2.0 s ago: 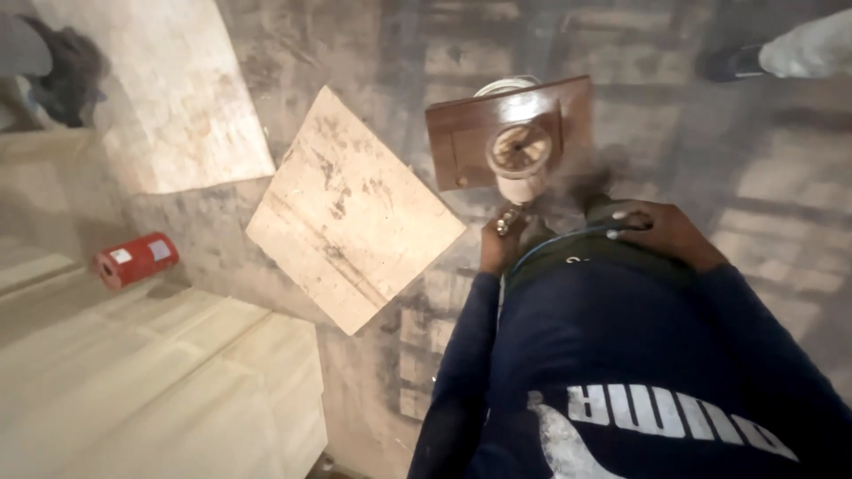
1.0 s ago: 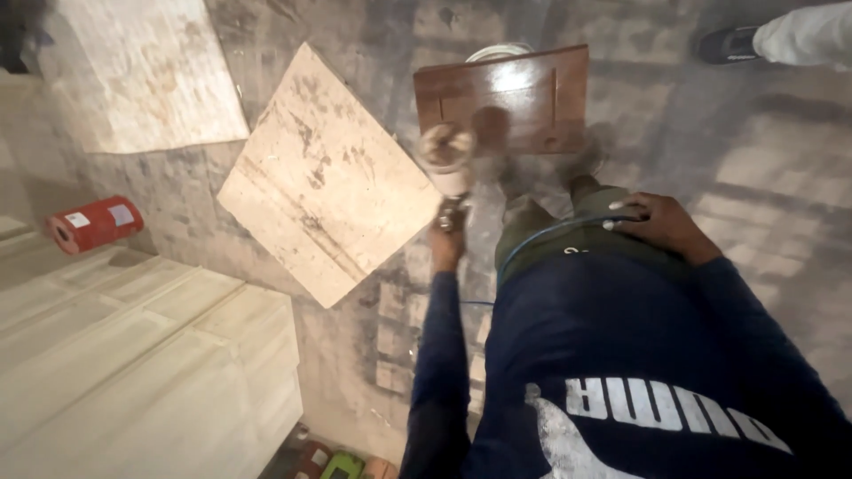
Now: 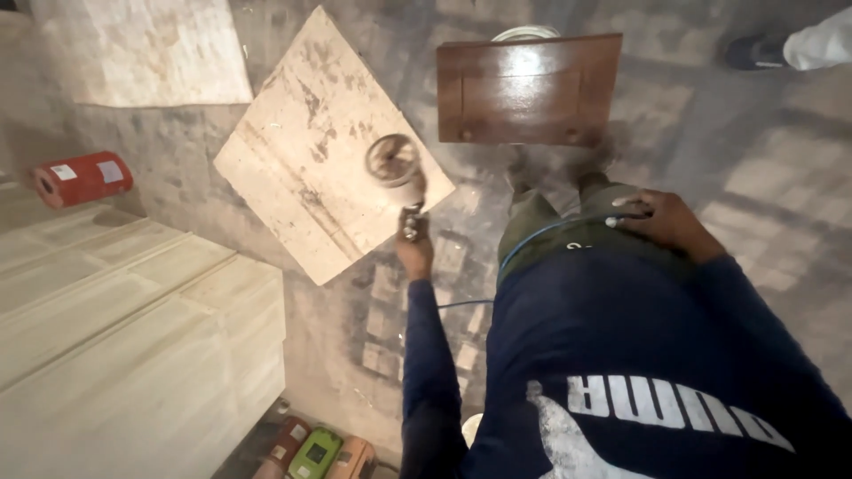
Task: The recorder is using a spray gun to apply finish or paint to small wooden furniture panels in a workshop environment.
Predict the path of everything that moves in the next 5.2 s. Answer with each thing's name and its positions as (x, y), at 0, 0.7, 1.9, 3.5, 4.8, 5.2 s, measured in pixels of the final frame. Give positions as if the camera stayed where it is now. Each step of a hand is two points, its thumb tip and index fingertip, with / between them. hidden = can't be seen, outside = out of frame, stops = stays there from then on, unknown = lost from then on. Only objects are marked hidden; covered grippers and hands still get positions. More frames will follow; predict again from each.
spray gun with paint cup: (403, 190) (468, 244) (436, 227) hidden hidden hidden
blue air hose: (562, 224) (562, 218) (546, 197) hidden (611, 148) (623, 157)
left hand: (427, 217)/(413, 207) (487, 261)/(481, 263) (465, 249)/(461, 248) unknown
right hand: (615, 226)/(623, 203) (621, 222)/(631, 205) (651, 214)/(652, 212) (651, 189)/(652, 190) (677, 182)/(683, 180) (677, 191)/(685, 190)

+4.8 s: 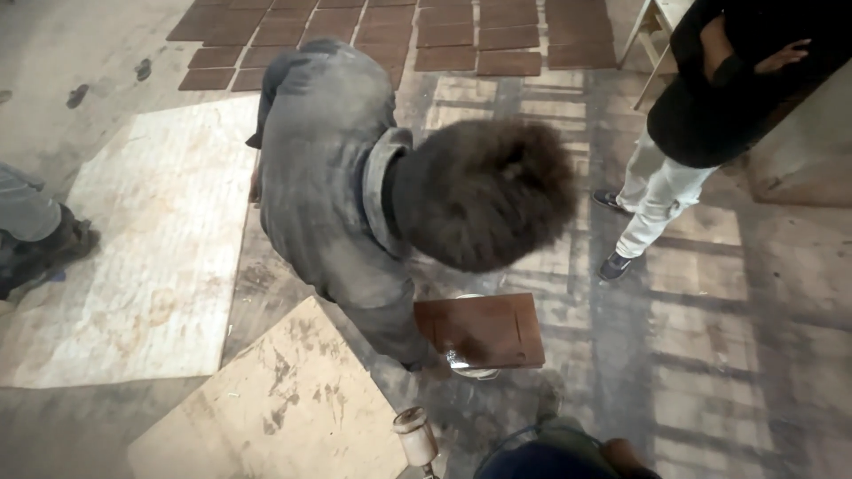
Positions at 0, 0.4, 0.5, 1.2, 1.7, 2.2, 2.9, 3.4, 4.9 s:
spray gun with paint cup: hidden hidden hidden (444, 439) (473, 437) (409, 453) (399, 440) (390, 438) (379, 345)
blue air hose: (537, 428) (549, 437) hidden hidden hidden outside (502, 474) (500, 469) (509, 476)
right hand: (599, 456)/(604, 456) (603, 466)/(610, 466) (602, 463)/(606, 462) outside outside (581, 478)/(583, 465) (561, 457)/(565, 450) (560, 453)/(563, 445) (568, 464)/(562, 436)

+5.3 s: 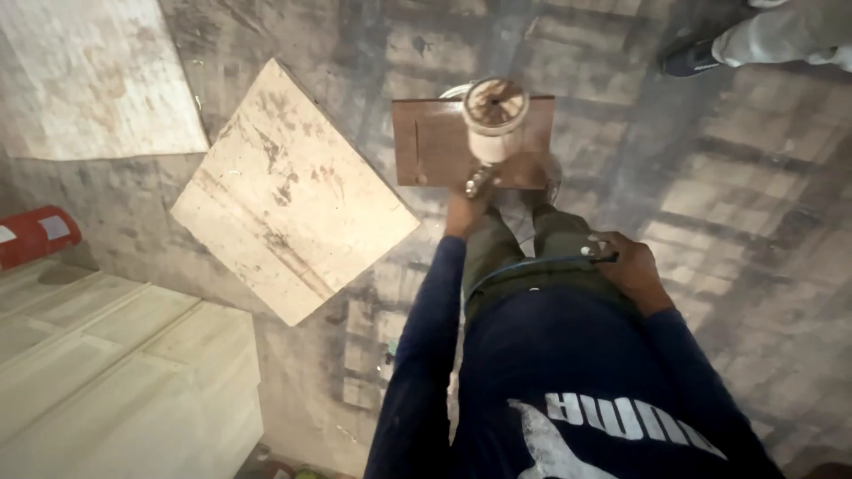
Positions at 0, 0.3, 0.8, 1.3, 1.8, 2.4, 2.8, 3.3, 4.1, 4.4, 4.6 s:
spray gun with paint cup: (491, 141) (437, 142) (449, 166) (405, 176) (503, 187) (457, 201) (455, 200) (471, 216) (396, 224) (514, 226) (499, 219)
left hand: (490, 181)/(480, 168) (452, 185)/(445, 176) (460, 203)/(454, 199) (426, 207)/(414, 197) (495, 226)/(485, 210) (464, 232)/(456, 222) (465, 236)/(456, 223) (475, 247)/(469, 237) (418, 251)/(408, 245) (509, 258)/(502, 245) (488, 260)/(484, 238)
right hand: (591, 262)/(596, 233) (595, 258)/(596, 233) (579, 259)/(577, 233) (578, 258)/(576, 233) (573, 260)/(572, 234) (569, 259)/(571, 234) (573, 261)/(573, 234) (570, 259)/(572, 233) (571, 264)/(572, 237) (570, 265)/(572, 236) (574, 259)/(577, 232)

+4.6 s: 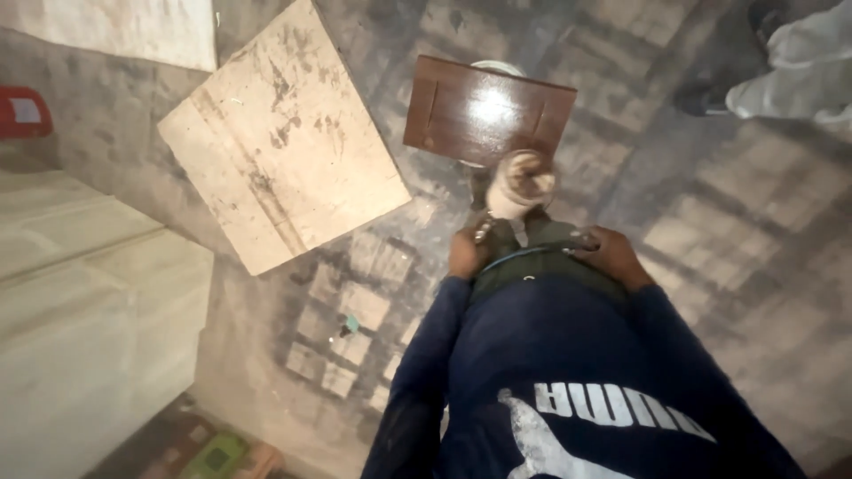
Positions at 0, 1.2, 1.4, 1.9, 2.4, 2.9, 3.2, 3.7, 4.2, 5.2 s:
spray gun with paint cup: (507, 200) (420, 237) (420, 235) (414, 216) (445, 144) (387, 101) (356, 68) (427, 80) (422, 73) (409, 37)
blue air hose: (530, 250) (518, 231) (516, 227) (514, 226) (509, 213) (510, 203) (509, 200) (517, 194) stops
left hand: (487, 238)/(488, 216) (445, 263)/(436, 261) (444, 261)/(435, 258) (434, 242)/(417, 233) (454, 180)/(447, 170) (399, 140)/(389, 129) (373, 111)/(357, 94) (422, 124)/(413, 121) (418, 114)/(411, 104) (418, 85)/(412, 74)
right hand: (570, 254)/(578, 230) (576, 227)/(580, 215) (573, 221)/(578, 211) (572, 220)/(577, 212) (570, 215)/(578, 205) (577, 221)/(581, 210) (571, 220)/(584, 215) (577, 221)/(590, 220) stops

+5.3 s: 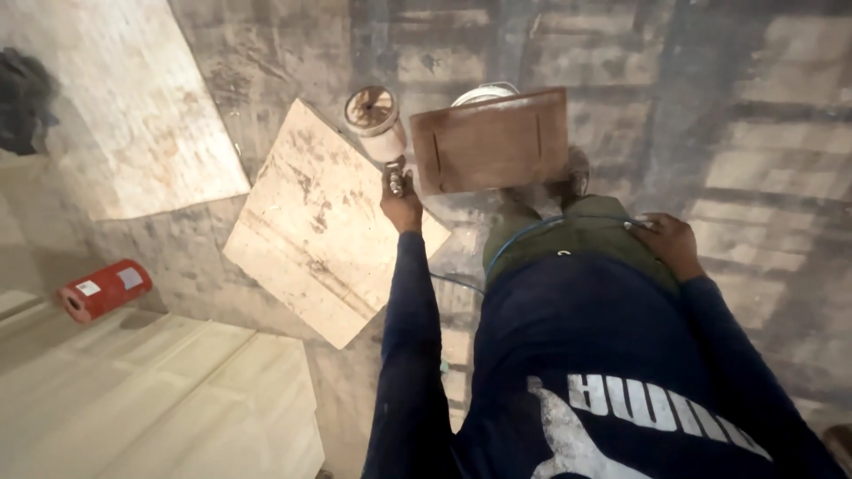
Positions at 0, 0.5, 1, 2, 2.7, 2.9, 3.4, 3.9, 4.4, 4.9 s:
spray gun with paint cup: (385, 141) (507, 131) (425, 167) (500, 178) (487, 194) (493, 191) (455, 211) (437, 213) (423, 235) (480, 220)
blue air hose: (552, 218) (555, 220) (551, 221) (550, 225) (551, 230) stops
left hand: (411, 173)/(396, 165) (512, 173)/(505, 170) (446, 198)/(439, 191) (507, 212)/(500, 202) (497, 226)/(489, 216) (499, 226)/(493, 217) (470, 240)/(462, 230) (458, 240)/(446, 231) (449, 257)/(438, 250) (486, 256)/(474, 243)
right hand: (628, 227)/(644, 218) (627, 226)/(641, 216) (623, 226)/(635, 217) (618, 225)/(630, 214) (619, 226)/(632, 214) (620, 227)/(631, 215) (617, 225)/(629, 215) (616, 225)/(627, 216) stops

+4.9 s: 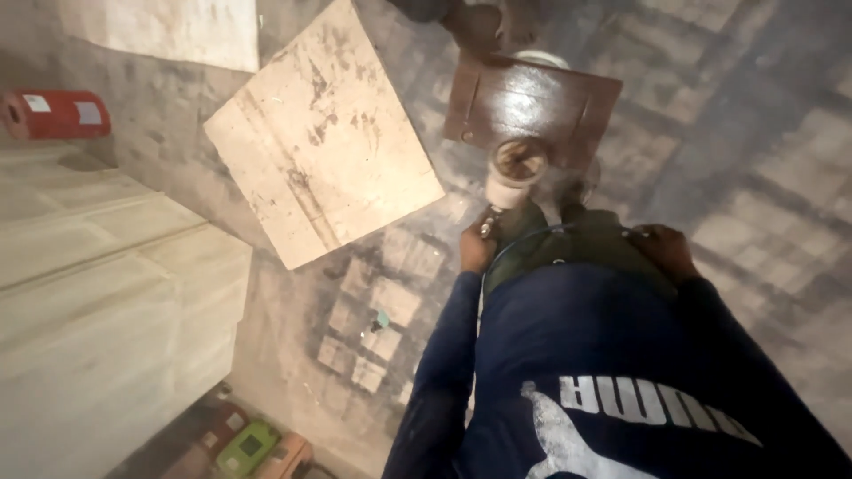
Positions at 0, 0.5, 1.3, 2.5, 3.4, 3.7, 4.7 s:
spray gun with paint cup: (507, 188) (452, 230) (460, 223) (536, 73) (486, 72) (506, 79) (457, 90)
blue air hose: (555, 228) (547, 213) (551, 210) (542, 196) (542, 181) stops
left hand: (499, 225)/(491, 208) (470, 255)/(465, 255) (480, 252)/(468, 242) (522, 121)/(514, 108) (484, 115)/(479, 106) (501, 125)/(495, 117) (464, 129)/(453, 113)
right hand: (624, 238)/(634, 233) (622, 218)/(629, 211) (624, 208)/(630, 206) (601, 224)/(612, 220) (606, 208)/(616, 209) (604, 211)/(615, 209) (601, 213)/(607, 207)

